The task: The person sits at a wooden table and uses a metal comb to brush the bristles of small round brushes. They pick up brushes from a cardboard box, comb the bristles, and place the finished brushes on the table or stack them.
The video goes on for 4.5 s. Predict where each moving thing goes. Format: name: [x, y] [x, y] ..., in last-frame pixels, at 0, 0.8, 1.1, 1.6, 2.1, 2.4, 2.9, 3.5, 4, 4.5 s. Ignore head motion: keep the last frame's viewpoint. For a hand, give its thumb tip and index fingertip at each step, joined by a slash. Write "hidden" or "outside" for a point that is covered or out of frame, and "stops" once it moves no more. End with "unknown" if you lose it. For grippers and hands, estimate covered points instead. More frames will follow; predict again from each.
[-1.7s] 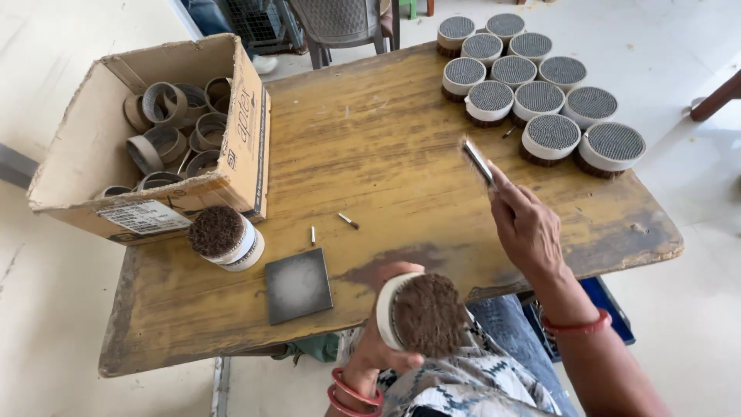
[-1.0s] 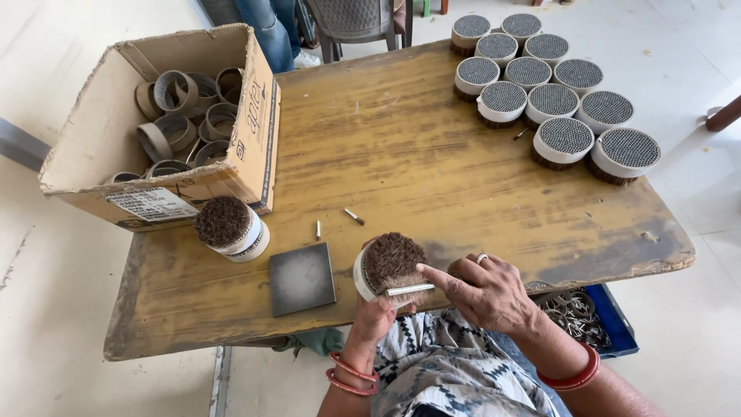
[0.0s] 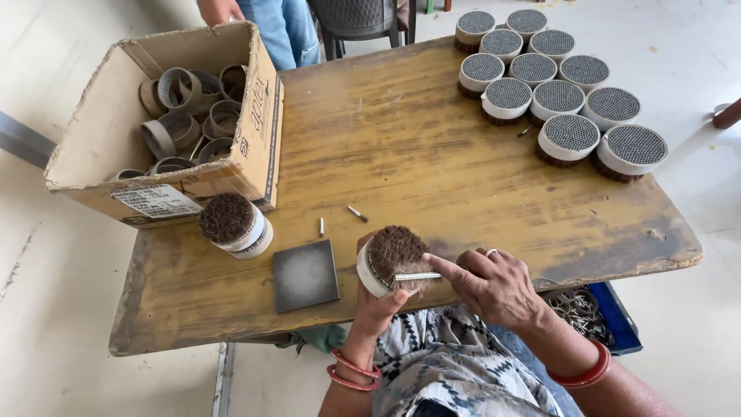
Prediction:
metal comb with dark handle: [452, 275] [538, 193] stops
round brown-bristle brush with white band: [393, 262] [427, 246] [450, 253] [443, 269] [446, 266] [381, 242] [290, 267] [293, 269] [291, 258] [288, 260]
left hand: [402, 293]/[383, 231] [451, 269]/[415, 213] [464, 282]/[424, 216] [450, 268]/[434, 238] [439, 271]/[433, 250] [391, 265]/[359, 236] [324, 277]/[255, 245] [321, 280]/[253, 252] [315, 263]/[264, 242] [316, 269]/[256, 248]
right hand: [453, 281]/[430, 254] [491, 224]/[501, 182] [478, 259]/[457, 226] [466, 278]/[452, 236] [474, 269]/[455, 233] [470, 254]/[469, 210] [469, 246]/[466, 213] [467, 248]/[465, 215] [461, 248]/[458, 216] [460, 248]/[456, 218]

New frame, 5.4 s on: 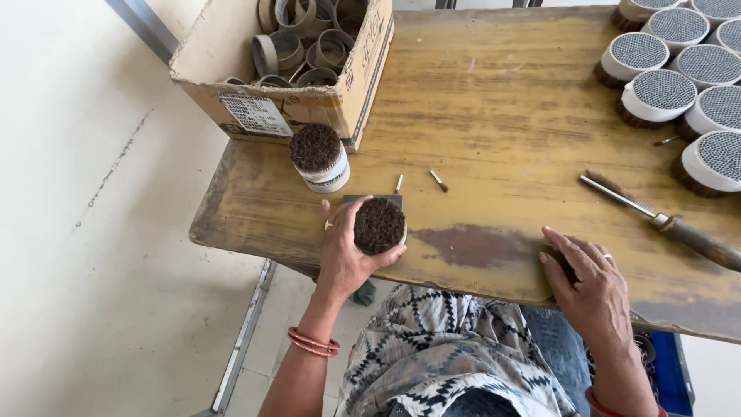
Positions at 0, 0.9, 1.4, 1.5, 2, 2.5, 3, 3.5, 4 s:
round brown-bristle brush with white band: [380, 227] [370, 215] [420, 229] [421, 226] [443, 227] [473, 247] [543, 265] [510, 249] [319, 136]
left hand: [403, 246]/[362, 190] [391, 232]/[354, 192] [373, 210]/[438, 208] [375, 209]/[439, 207] [394, 212]/[451, 212] [421, 228]/[480, 233] [506, 255]/[527, 243] [504, 263]/[495, 228] [352, 158]/[312, 122]
right hand: [543, 259]/[549, 230] [544, 260]/[547, 232] [544, 260]/[546, 233] [543, 260]/[545, 233] [541, 259]/[544, 235] [548, 265]/[549, 227] [566, 286]/[555, 243] [547, 295]/[555, 239] [671, 244]/[699, 221]

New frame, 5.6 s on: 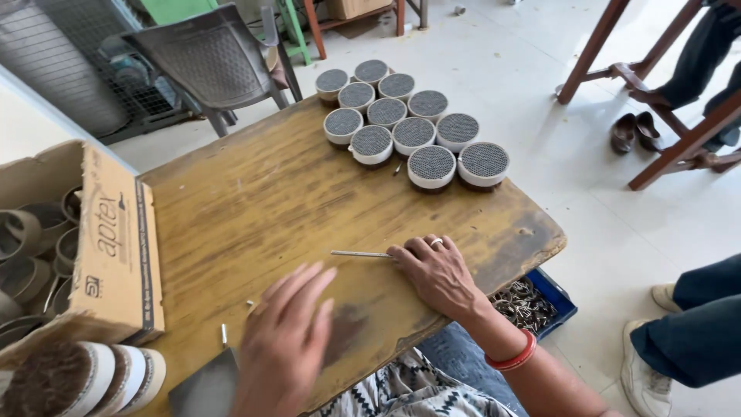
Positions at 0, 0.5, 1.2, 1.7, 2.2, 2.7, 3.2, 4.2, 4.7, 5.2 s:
metal comb with dark handle: [396, 256] [399, 253] [396, 263] [359, 317] [387, 262] [356, 305] [374, 274] [352, 332] [368, 233] [354, 330]
round brown-bristle brush with white band: [431, 168] [426, 175] [317, 303] [313, 307] [311, 312] [319, 321] [298, 329] [296, 320] [323, 357] [303, 326]
left hand: [327, 303]/[325, 269] [436, 203]/[442, 150] [333, 318]/[306, 280] [317, 331]/[297, 291] [319, 340]/[293, 294] [323, 348]/[305, 298] [299, 361]/[277, 308] [306, 352]/[275, 302] [317, 386]/[300, 310] [306, 362]/[291, 300]
right hand: [402, 264]/[393, 248] [402, 264]/[398, 254] [398, 273]/[386, 247] [372, 323]/[340, 305] [390, 272]/[374, 248] [363, 316]/[334, 293] [375, 282]/[360, 260] [357, 331]/[327, 320] [372, 247]/[360, 227] [361, 331]/[332, 315]

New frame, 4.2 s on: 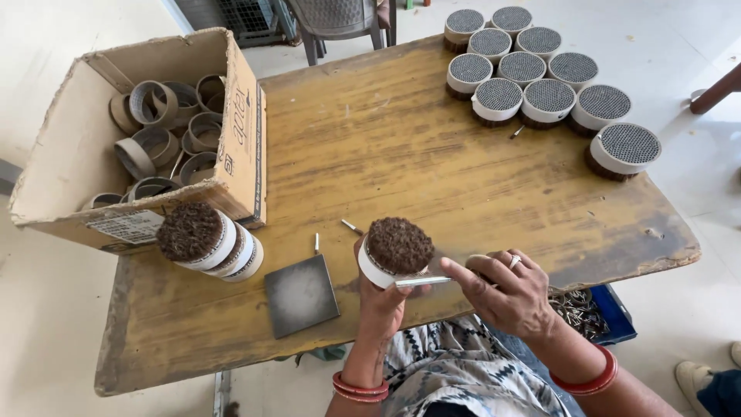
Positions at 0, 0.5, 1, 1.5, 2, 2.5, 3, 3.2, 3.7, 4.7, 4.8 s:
metal comb with dark handle: [457, 278] [483, 189] [457, 277] [478, 227] [454, 258] [455, 282] [461, 239] [470, 259] [502, 189] [476, 244] [460, 281]
round brown-bristle brush with white band: [395, 253] [424, 292] [405, 259] [399, 264] [414, 272] [397, 259] [397, 268] [391, 257] [454, 341] [391, 256] [387, 256]
left hand: [410, 282]/[376, 230] [425, 315]/[406, 243] [413, 291]/[394, 233] [400, 292]/[378, 232] [403, 300]/[404, 246] [401, 293]/[378, 236] [398, 294]/[384, 232] [389, 283]/[378, 237] [445, 374]/[439, 280] [401, 284]/[378, 231] [402, 287]/[373, 232]
right hand: [461, 279]/[443, 258] [486, 204]/[478, 180] [463, 280]/[446, 255] [470, 240]/[464, 208] [454, 262]/[436, 239] [461, 282]/[444, 265] [461, 250]/[452, 231] [467, 266]/[455, 241] [489, 212]/[485, 193] [477, 240]/[470, 213] [460, 274]/[447, 253]

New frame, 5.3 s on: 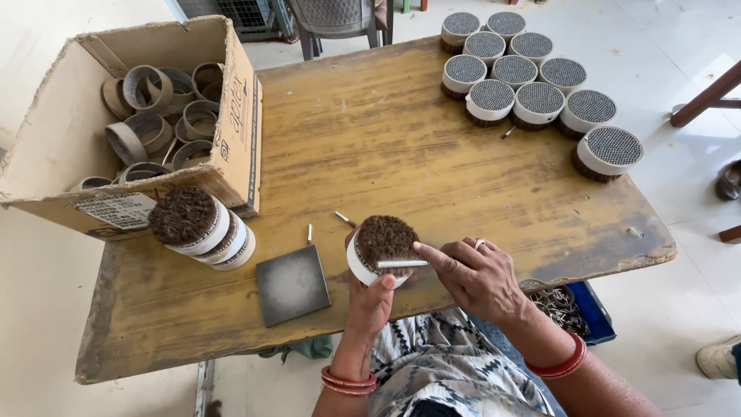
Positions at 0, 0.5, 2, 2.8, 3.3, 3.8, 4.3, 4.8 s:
metal comb with dark handle: [439, 262] [469, 236] [457, 223] [464, 225] [461, 225] [462, 227] [460, 227] [467, 230]
round brown-bristle brush with white band: [383, 250] [398, 253] [429, 238] [433, 236] [431, 239] [431, 238] [287, 270] [268, 287]
left hand: [390, 278]/[373, 225] [415, 282]/[384, 226] [410, 243]/[411, 223] [413, 240]/[418, 224] [412, 247]/[415, 226] [418, 246]/[417, 227] [316, 308]/[281, 269] [300, 293]/[243, 264]
right hand: [439, 270]/[419, 244] [458, 249]/[458, 222] [456, 232]/[438, 229] [459, 232]/[443, 224] [458, 231]/[441, 225] [460, 232]/[443, 226] [466, 224]/[445, 222] [464, 229]/[451, 223]

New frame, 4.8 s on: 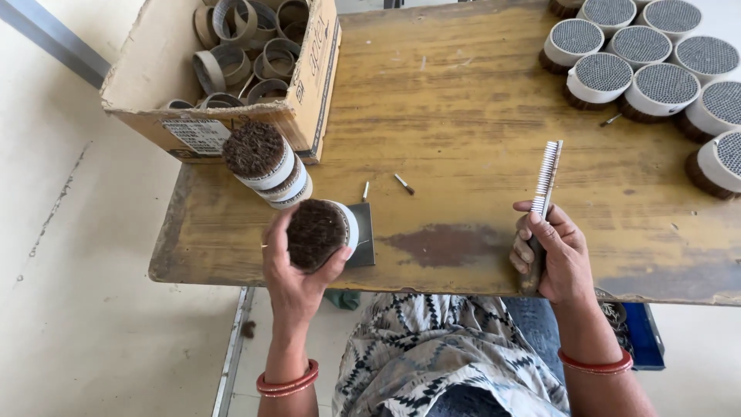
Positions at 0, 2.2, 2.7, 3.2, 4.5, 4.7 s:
metal comb with dark handle: [538, 220] hidden hidden [532, 237] [538, 226] [548, 247]
round brown-bristle brush with white band: [321, 234] hidden hidden hidden [464, 237] [454, 227]

